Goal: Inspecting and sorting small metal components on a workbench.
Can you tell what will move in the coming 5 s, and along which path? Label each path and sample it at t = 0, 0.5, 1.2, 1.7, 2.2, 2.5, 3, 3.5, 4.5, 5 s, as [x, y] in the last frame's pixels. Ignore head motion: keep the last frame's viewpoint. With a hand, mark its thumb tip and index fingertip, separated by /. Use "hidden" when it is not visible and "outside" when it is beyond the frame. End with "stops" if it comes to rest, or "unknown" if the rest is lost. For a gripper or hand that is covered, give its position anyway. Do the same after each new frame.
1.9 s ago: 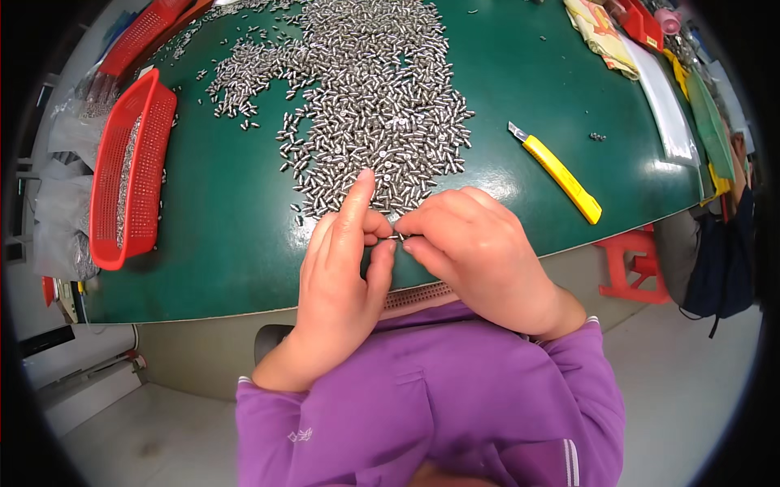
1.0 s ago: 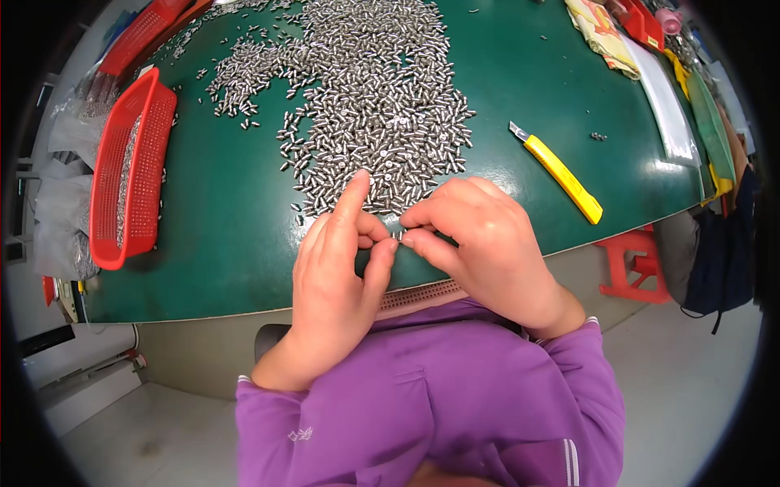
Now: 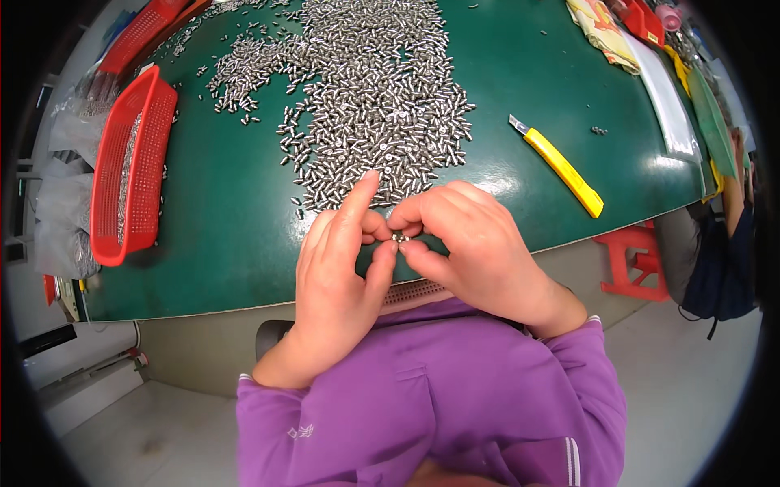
small bunch of silver metal pins: hidden hidden [409, 203] [409, 205] [410, 220] [410, 221] [411, 223] [413, 228] [411, 230] hidden
left hand: [382, 244]/[376, 168] [382, 246]/[372, 169] [384, 230]/[376, 152] [388, 229]/[366, 151] [388, 229]/[388, 155] [388, 230]/[384, 152] [393, 231]/[375, 151] [396, 238]/[379, 160] [392, 238]/[385, 152] [374, 237]/[349, 156]
right hand: [411, 243]/[407, 230] [412, 241]/[394, 217] [429, 217]/[428, 198] [429, 213]/[428, 200] [435, 216]/[430, 209] [433, 215]/[424, 207] [428, 222]/[424, 201] [425, 231]/[414, 202] [426, 239]/[415, 203] [423, 278]/[416, 263]

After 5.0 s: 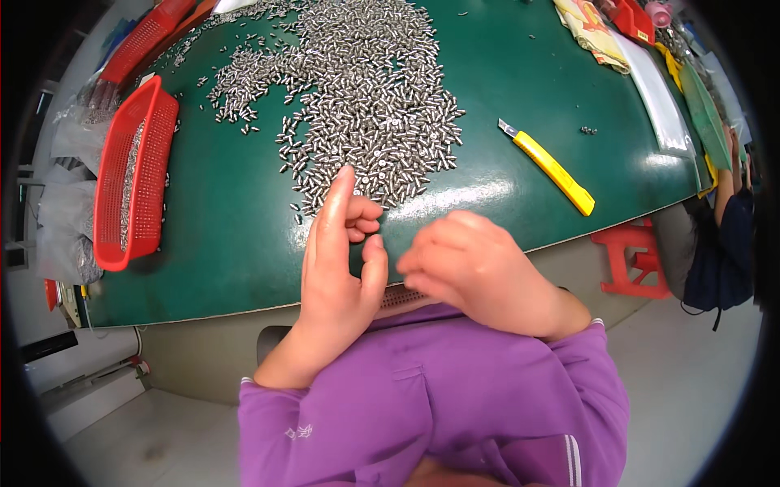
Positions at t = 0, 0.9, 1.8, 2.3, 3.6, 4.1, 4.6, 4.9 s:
small bunch of silver metal pins: hidden [398, 216] [392, 220] [392, 222] [392, 231] stops
left hand: [369, 240]/[342, 162] [388, 228]/[385, 162] [375, 230]/[366, 155] [378, 233]/[369, 163] [381, 241]/[374, 169] [379, 244]/[374, 172] [356, 243]/[338, 167] [364, 243]/[352, 170]
right hand: [417, 279]/[410, 265] [415, 226]/[419, 210] [409, 233]/[418, 220] [408, 232]/[416, 219] [407, 236]/[414, 226] [413, 235]/[410, 223] [419, 244]/[406, 218] [422, 234]/[419, 222]

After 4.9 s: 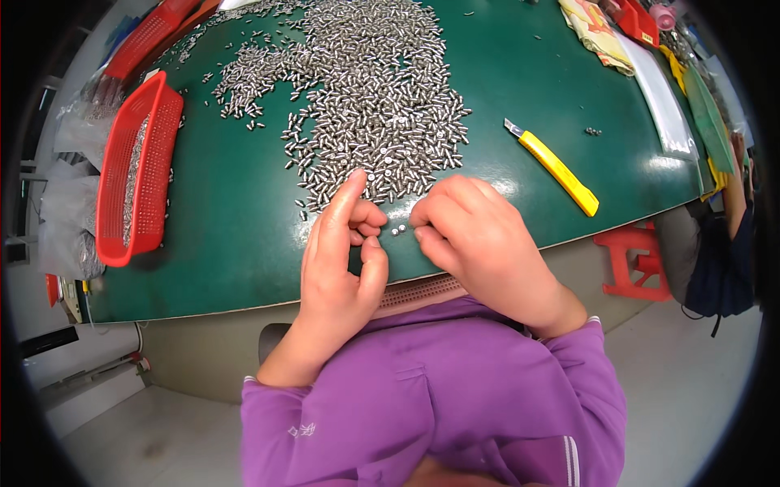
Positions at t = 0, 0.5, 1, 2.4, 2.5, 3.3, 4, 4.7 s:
small bunch of silver metal pins: hidden hidden hidden [395, 211] [394, 211] [399, 218] [403, 230] [403, 230]
left hand: [368, 241]/[357, 168] [368, 237]/[356, 167] [354, 236]/[330, 162] [386, 227]/[366, 152] [387, 227]/[367, 151] [384, 233]/[367, 156] [389, 237]/[378, 164] [384, 236]/[378, 177]
right hand: [426, 232]/[424, 220] [421, 236]/[412, 218] [420, 286]/[405, 269] [422, 222]/[422, 208] [422, 221]/[422, 208] [418, 226]/[416, 207] [416, 231]/[414, 216] [420, 229]/[412, 212]

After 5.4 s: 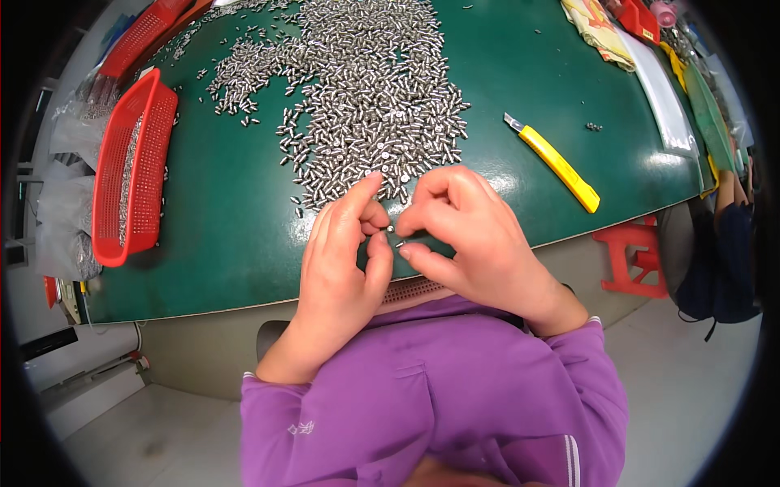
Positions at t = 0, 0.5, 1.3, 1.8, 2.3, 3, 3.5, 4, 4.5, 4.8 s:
small bunch of silver metal pins: hidden hidden hidden hidden [405, 196] [404, 210] [399, 207] [395, 210] stops
left hand: [375, 236]/[380, 176] [379, 237]/[381, 173] [374, 231]/[363, 163] [384, 222]/[373, 147] [390, 217]/[381, 144] [388, 218]/[386, 150] [382, 218]/[375, 141] [382, 222]/[376, 150] [381, 217]/[371, 149] [373, 217]/[361, 154]
right hand: [418, 244]/[415, 229] [442, 225]/[443, 209] [415, 242]/[419, 216] [430, 270]/[423, 252] [423, 206]/[416, 189] [419, 220]/[429, 210] [416, 218]/[423, 205] [414, 222]/[420, 205] [413, 220]/[415, 198] [412, 218]/[413, 201]

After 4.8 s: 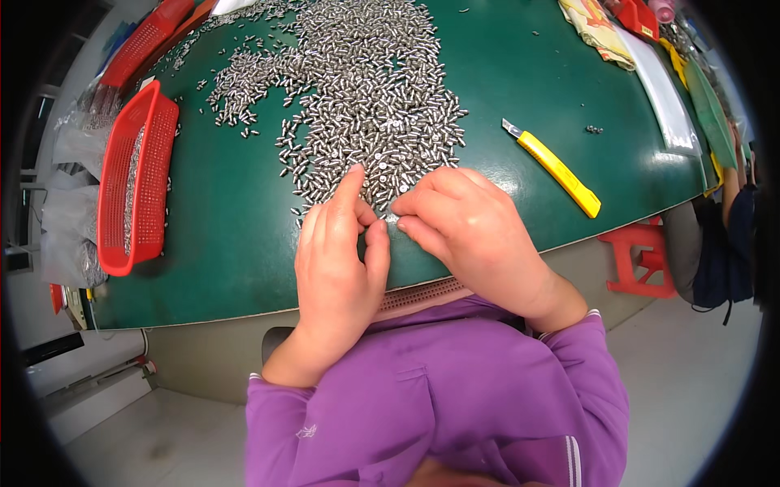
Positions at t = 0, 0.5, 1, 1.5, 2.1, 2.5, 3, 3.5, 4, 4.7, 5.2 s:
left hand: [373, 226]/[359, 164] [373, 223]/[364, 163] [375, 229]/[368, 171] [380, 232]/[371, 167] [381, 233]/[370, 166] [384, 233]/[361, 158] [387, 230]/[369, 160] [388, 236]/[369, 167] [372, 234]/[356, 164] [382, 236]/[366, 166] [382, 237]/[368, 168]

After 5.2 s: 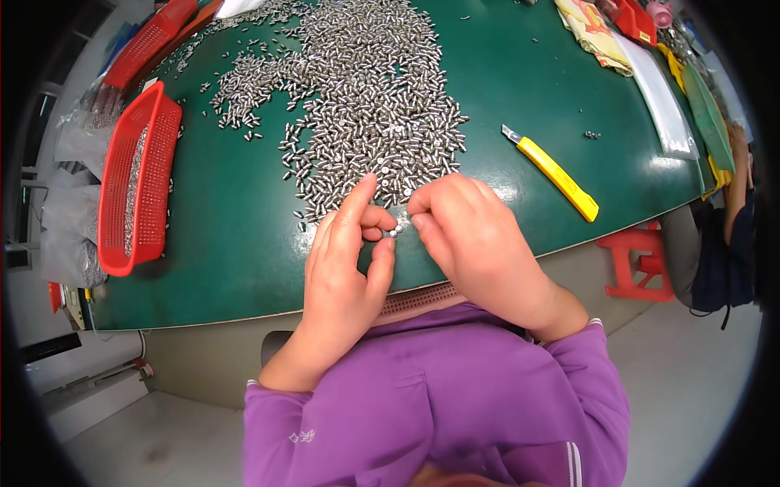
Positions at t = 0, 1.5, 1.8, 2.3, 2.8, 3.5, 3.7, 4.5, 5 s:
small bunch of silver metal pins: hidden hidden [399, 210] [396, 224] [396, 227] [403, 236] [399, 234] hidden hidden
small bunch of silver metal pins: hidden hidden hidden hidden hidden hidden hidden [404, 194] [398, 212]
left hand: [382, 242]/[370, 173] [378, 233]/[358, 158] [383, 228]/[370, 155] [383, 236]/[376, 163] [381, 237]/[371, 166] [389, 243]/[377, 169] [387, 245]/[374, 167] [388, 225]/[382, 153] [391, 221]/[382, 153]
right hand: [419, 226]/[417, 216] [425, 249]/[415, 228] [416, 212]/[416, 203] [412, 230]/[417, 217] [413, 232]/[417, 220] [418, 240]/[423, 226] [418, 243]/[420, 224] [426, 221]/[423, 199] [418, 214]/[416, 202]

